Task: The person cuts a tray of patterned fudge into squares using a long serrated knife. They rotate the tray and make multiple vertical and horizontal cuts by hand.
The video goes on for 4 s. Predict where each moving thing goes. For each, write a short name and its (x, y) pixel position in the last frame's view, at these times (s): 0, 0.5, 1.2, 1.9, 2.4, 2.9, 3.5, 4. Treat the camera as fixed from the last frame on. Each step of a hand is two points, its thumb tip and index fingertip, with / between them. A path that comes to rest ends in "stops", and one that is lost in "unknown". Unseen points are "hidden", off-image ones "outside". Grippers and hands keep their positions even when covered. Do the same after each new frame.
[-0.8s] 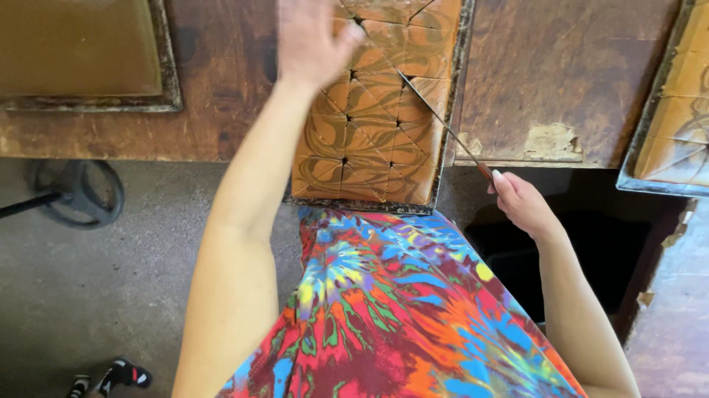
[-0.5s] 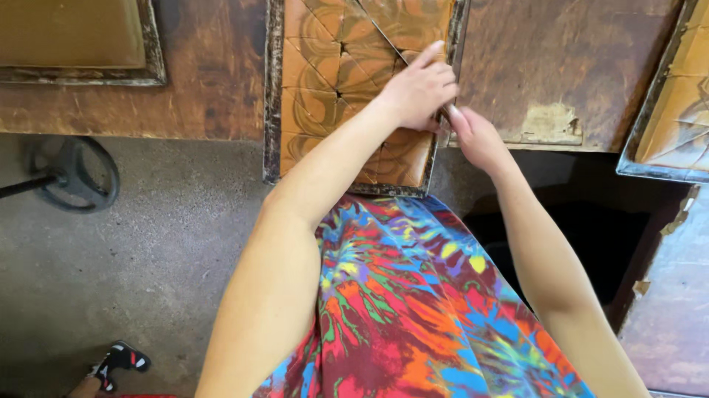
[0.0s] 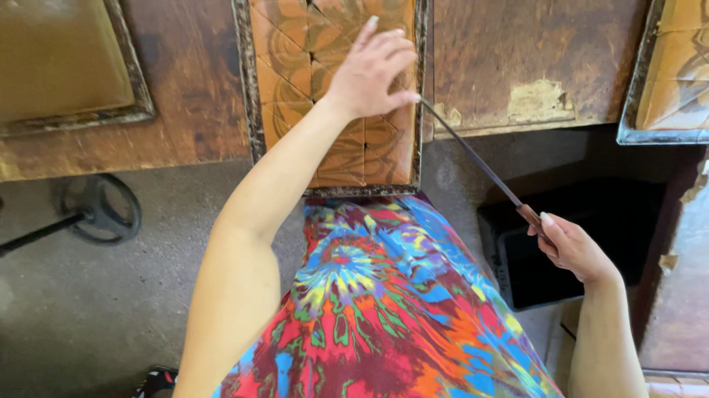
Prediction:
long serrated knife with wooden handle: (479, 160) outside outside outside (385, 8) (398, 22) (468, 101) (414, 73)
left hand: (412, 104)/(410, 59) outside outside unknown
right hand: (540, 215)/(529, 233) (442, 37)/(436, 69) (415, 25)/(418, 54) (421, 34)/(422, 63) (451, 61)/(451, 89) (456, 69)/(458, 95) (532, 151)/(528, 173) (453, 157)/(443, 164)

